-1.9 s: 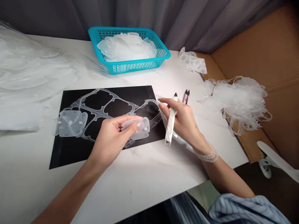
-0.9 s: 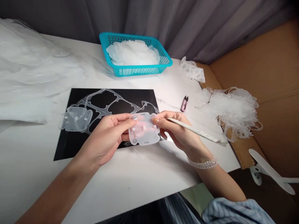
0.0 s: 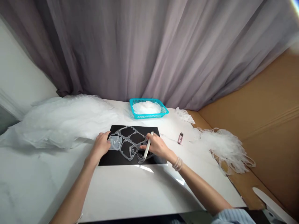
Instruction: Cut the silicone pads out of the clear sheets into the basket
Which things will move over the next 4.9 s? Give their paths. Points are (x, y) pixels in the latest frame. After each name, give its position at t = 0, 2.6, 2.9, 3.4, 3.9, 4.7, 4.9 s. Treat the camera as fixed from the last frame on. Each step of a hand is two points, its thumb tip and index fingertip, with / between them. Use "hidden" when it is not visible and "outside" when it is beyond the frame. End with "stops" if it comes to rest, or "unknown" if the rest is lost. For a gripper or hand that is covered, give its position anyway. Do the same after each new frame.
white-handled craft knife: (148, 146) hidden (91, 123) (81, 115) (176, 110) (173, 154) (177, 158)
clear sheet of moulded silicone pads: hidden (74, 126) (74, 128) (51, 111) (118, 133) (132, 138) (132, 143)
left hand: (115, 137)/(113, 133) (68, 120)/(64, 116) (71, 120)/(66, 117) (8, 49)/(15, 49) (83, 96)/(75, 92) (104, 153)/(123, 151) (119, 176)/(129, 167)

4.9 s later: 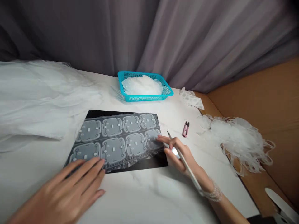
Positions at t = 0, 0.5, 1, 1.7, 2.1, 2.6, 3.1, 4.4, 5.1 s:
white-handled craft knife: (186, 164) (218, 142) (176, 150) (169, 156) (150, 180) (142, 177) (216, 142) (195, 155) (190, 153)
clear sheet of moulded silicone pads: (119, 138) (113, 141) stops
translucent silicone pad: (153, 139) (154, 140) (154, 139) (154, 139) (154, 139) (154, 139) (175, 137) (153, 147) (152, 145)
left hand: (97, 189)/(113, 175) (140, 154)/(147, 142) (143, 159)/(146, 146) (143, 161)/(147, 152) (142, 163)/(147, 151) (139, 160)/(147, 150) (140, 161)/(148, 147) (164, 144)/(159, 144) (163, 139)/(157, 139)
right hand: (167, 148)/(168, 150) (187, 131)/(181, 127) (154, 144)/(150, 144) (150, 147)/(147, 148) (147, 153)/(144, 147) (148, 153)/(144, 144) (190, 133)/(188, 131) (165, 136)/(179, 142) (167, 135)/(179, 141)

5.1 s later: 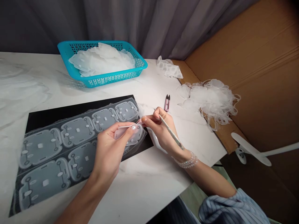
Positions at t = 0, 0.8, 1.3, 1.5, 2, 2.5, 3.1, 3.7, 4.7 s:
white-handled craft knife: (169, 129) (171, 143) (165, 149) (165, 147) (196, 126) (190, 129) (177, 139) (175, 134) (173, 133)
translucent silicone pad: (129, 133) (127, 139) (127, 141) (127, 141) (130, 139) (132, 140) (132, 144) stops
left hand: (138, 123)/(134, 124) (140, 132)/(134, 121) (140, 134)/(132, 121) (139, 132)/(131, 122) (140, 130)/(135, 125) (140, 133)/(141, 129) (142, 135)/(141, 143) (140, 134)/(139, 136) (146, 136)/(136, 130)
right hand: (142, 117)/(158, 119) (140, 132)/(159, 130) (140, 129)/(158, 134) (140, 127)/(157, 132) (178, 105)/(154, 116) (150, 123)/(149, 138) (139, 132)/(150, 144) (140, 133)/(159, 130) (153, 119)/(166, 124)

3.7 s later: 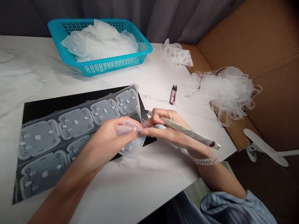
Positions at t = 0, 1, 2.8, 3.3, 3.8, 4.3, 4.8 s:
white-handled craft knife: (183, 130) (180, 129) (202, 111) (142, 28) (158, 122) (152, 104) (163, 113)
clear sheet of moulded silicone pads: (81, 136) (79, 137) (79, 137) (79, 137) (83, 137) (87, 130) (79, 136)
translucent silicone pad: (131, 138) (132, 138) (145, 108) hidden hidden hidden hidden
translucent silicone pad: hidden hidden (112, 139) (112, 139) (112, 142) (116, 127) (112, 127)
left hand: (143, 128)/(141, 130) (148, 132)/(138, 124) (104, 106)/(118, 104) (62, 105)/(69, 95) (85, 107)/(88, 107) (85, 102)/(83, 104) (108, 141)/(114, 128)
right hand: (142, 128)/(164, 124) (157, 112)/(172, 118) (161, 96)/(180, 101) (126, 8)/(131, 19) (153, 116)/(158, 115) (151, 98)/(151, 98) (134, 100)/(129, 107)

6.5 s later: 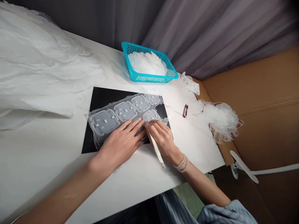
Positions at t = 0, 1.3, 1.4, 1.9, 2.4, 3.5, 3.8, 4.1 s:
white-handled craft knife: (155, 147) (200, 110) (201, 109) (199, 113) (194, 127) (208, 124) (201, 125) (196, 128)
translucent silicone pad: (151, 116) (178, 109) (178, 109) (163, 122) (159, 121) (159, 123) (159, 125) (160, 125)
left hand: (143, 139)/(146, 129) (141, 141)/(146, 129) (140, 141)/(146, 129) (159, 102)/(164, 120) (165, 121)/(160, 118) (166, 122)/(163, 122) (166, 123)/(164, 124) (167, 124)/(162, 128)

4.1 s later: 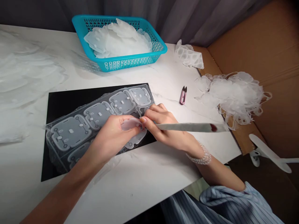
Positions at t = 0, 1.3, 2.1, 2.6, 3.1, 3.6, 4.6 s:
white-handled craft knife: (186, 127) (186, 128) (220, 145) (196, 46) (178, 68) (171, 103) (186, 131)
clear sheet of moulded silicone pads: (98, 126) (98, 126) (98, 126) (98, 126) (98, 131) (106, 127) (103, 124)
translucent silicone pad: (133, 131) (134, 128) (132, 132) (147, 44) hidden hidden hidden
left hand: (148, 124)/(144, 129) (146, 123)/(145, 124) (142, 121)/(141, 120) (92, 93)/(93, 84) (93, 108)/(93, 103) (97, 100)/(100, 102) (116, 148)/(119, 135)
right hand: (142, 118)/(149, 130) (155, 113)/(168, 117) (157, 125)/(189, 130) (160, 35)/(174, 40) (158, 76)/(165, 79) (165, 89)/(170, 92) (148, 119)/(149, 113)

